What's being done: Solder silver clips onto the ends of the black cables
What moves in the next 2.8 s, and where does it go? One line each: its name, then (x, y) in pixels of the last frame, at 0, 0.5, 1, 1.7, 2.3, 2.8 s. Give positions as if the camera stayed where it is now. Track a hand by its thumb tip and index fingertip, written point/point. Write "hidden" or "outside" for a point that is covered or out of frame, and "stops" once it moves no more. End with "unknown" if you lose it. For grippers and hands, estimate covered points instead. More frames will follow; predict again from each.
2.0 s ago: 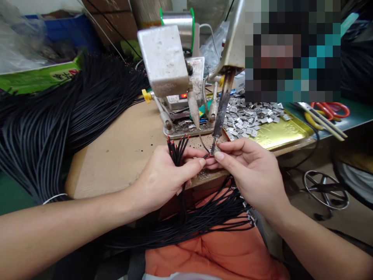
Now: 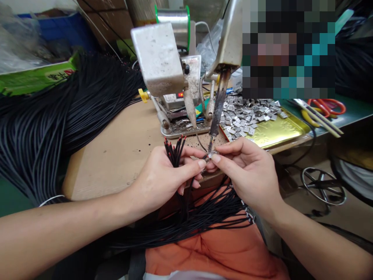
bunch of black cables: (174, 156) (175, 158) (195, 182) (186, 178) (180, 173) (175, 165)
left hand: (210, 162)/(207, 158) (212, 165)/(209, 161) (228, 190)/(223, 199) (219, 179)/(215, 189) (219, 185)/(213, 184) (212, 172)/(209, 163)
right hand: (211, 156)/(220, 154) (211, 161)/(220, 158) (221, 174)/(222, 170) (220, 172)/(217, 175) (224, 167)/(221, 166) (254, 127)/(253, 132)

